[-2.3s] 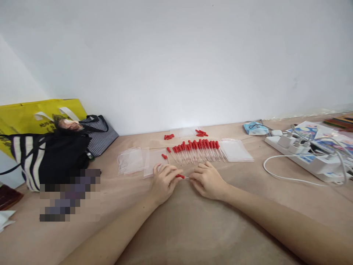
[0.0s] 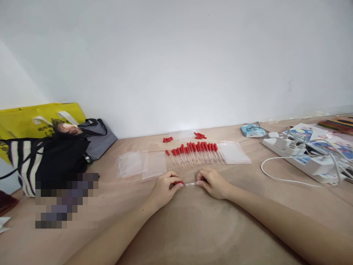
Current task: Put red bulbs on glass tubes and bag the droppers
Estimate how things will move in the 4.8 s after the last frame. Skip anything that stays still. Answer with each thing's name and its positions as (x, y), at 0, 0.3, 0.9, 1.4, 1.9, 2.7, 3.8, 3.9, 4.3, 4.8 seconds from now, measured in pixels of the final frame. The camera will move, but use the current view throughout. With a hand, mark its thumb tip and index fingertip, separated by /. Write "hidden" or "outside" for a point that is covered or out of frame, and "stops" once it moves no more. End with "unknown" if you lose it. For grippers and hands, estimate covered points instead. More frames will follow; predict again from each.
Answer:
glass dropper with red bulb: (186, 184) (186, 177) (186, 182) (187, 187) (185, 182) (189, 151) hidden hidden hidden hidden
clear zip bag: (154, 165) (154, 165) (154, 165) (154, 165) (154, 165) (155, 163) (200, 186) (202, 186) (201, 183) (199, 183)
left hand: (182, 184)/(184, 184) (180, 180)/(182, 180) (184, 184)/(183, 189) (185, 190)/(185, 193) (182, 183)/(184, 181) (165, 178)/(162, 168) (185, 190)/(194, 192) (183, 184)/(186, 181) (182, 192)/(188, 192) (184, 180)/(181, 190)
right hand: (198, 182)/(200, 183) (198, 177)/(198, 179) (194, 184)/(192, 186) (194, 186)/(191, 190) (193, 185)/(190, 186) (189, 151)/(189, 152) (195, 207)/(186, 180) (195, 205)/(187, 178) (195, 204)/(188, 178) (195, 203)/(189, 175)

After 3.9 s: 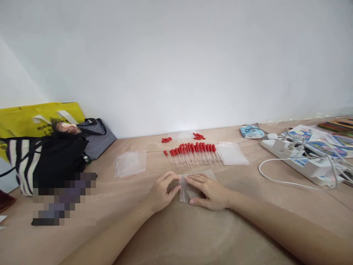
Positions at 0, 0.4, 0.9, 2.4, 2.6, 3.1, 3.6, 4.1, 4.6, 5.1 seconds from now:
glass dropper with red bulb: (168, 158) (168, 158) (168, 158) (159, 175) (164, 176) (186, 184) (185, 185) (188, 182) stops
clear zip bag: (197, 186) (196, 184) (195, 185) (193, 181) (193, 182) (194, 182) (193, 186) (192, 185) (192, 184) (188, 184)
left hand: (180, 184)/(183, 181) (178, 192)/(185, 192) (181, 179)/(178, 190) (151, 168)/(148, 168) (157, 168)/(153, 169) (182, 187)/(180, 184) (180, 188)/(178, 188) (181, 189)/(177, 186) (179, 184)/(175, 183) (174, 149)/(170, 151)
right hand: (192, 205)/(184, 178) (192, 204)/(185, 178) (192, 203)/(187, 175) (193, 193)/(188, 174) (193, 193)/(188, 174) (193, 194)/(188, 176) (199, 201)/(190, 175) (202, 197)/(193, 175) stops

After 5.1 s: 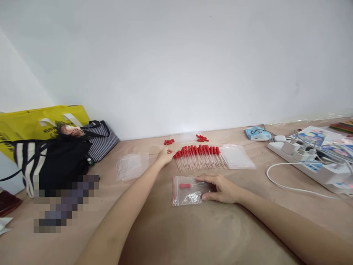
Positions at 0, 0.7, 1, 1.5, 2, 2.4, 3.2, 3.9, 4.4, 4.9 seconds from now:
glass dropper with red bulb: (175, 159) (155, 171) (156, 183) (182, 191) (192, 191) stops
glass dropper with red bulb: hidden (175, 162) (175, 162) (175, 162) (175, 162) (175, 161) (159, 185) (186, 197) (192, 196) (192, 192)
left hand: (176, 152)/(173, 154) (146, 163)/(142, 161) (148, 177)/(146, 174) (174, 194)/(173, 189) (171, 181)/(170, 174) (174, 148)/(172, 147) (151, 177)/(147, 176) (181, 202)/(178, 202) (180, 198)/(176, 200) (173, 170)/(172, 170)

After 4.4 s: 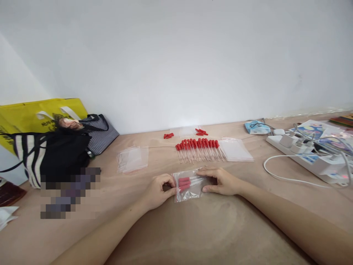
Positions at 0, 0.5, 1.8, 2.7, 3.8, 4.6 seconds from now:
glass dropper with red bulb: (179, 153) (179, 153) (159, 175) (183, 185) (188, 181) (187, 183)
left hand: (179, 189)/(175, 190) (173, 163)/(171, 162) (151, 166)/(150, 167) (175, 189)/(175, 186) (176, 186)/(173, 184) unknown

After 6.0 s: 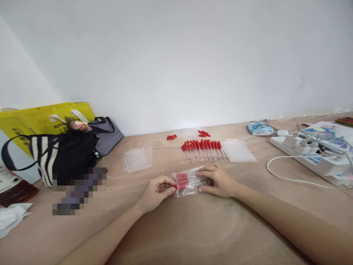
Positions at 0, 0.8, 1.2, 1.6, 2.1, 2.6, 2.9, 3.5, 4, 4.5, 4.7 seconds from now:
clear zip bag: (191, 183) (188, 190) (173, 181) (167, 153) stops
clear zip bag: hidden hidden (138, 160) (138, 160) (141, 165) (147, 203) (172, 192) (189, 178) stops
left hand: (176, 190)/(175, 188) (182, 202)/(191, 198) (164, 195)/(175, 192) (172, 161)/(174, 158) (151, 177)/(151, 171) (142, 198)/(153, 188) (167, 203)/(173, 185) (195, 194)/(201, 177) unknown
right hand: (200, 192)/(195, 175) (200, 198)/(192, 178) (201, 195)/(193, 178) (201, 195)/(193, 178) (201, 196)/(193, 179) (201, 196)/(193, 180) (201, 195)/(193, 181) (205, 186)/(211, 180) (206, 189)/(205, 180) (206, 184)/(203, 179) (206, 187)/(202, 180)

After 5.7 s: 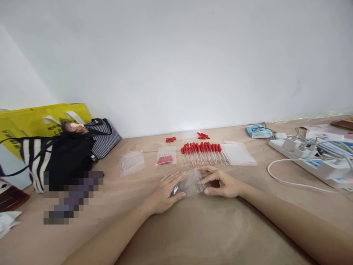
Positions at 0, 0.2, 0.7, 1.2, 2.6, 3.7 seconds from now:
glass dropper with red bulb: hidden hidden (198, 152) (215, 163) (191, 183) (191, 183)
right hand: (206, 192)/(199, 186) (201, 157)/(203, 159) (195, 143)/(196, 145) (222, 148)/(223, 153) (207, 167)/(205, 169) (229, 150)/(228, 154)

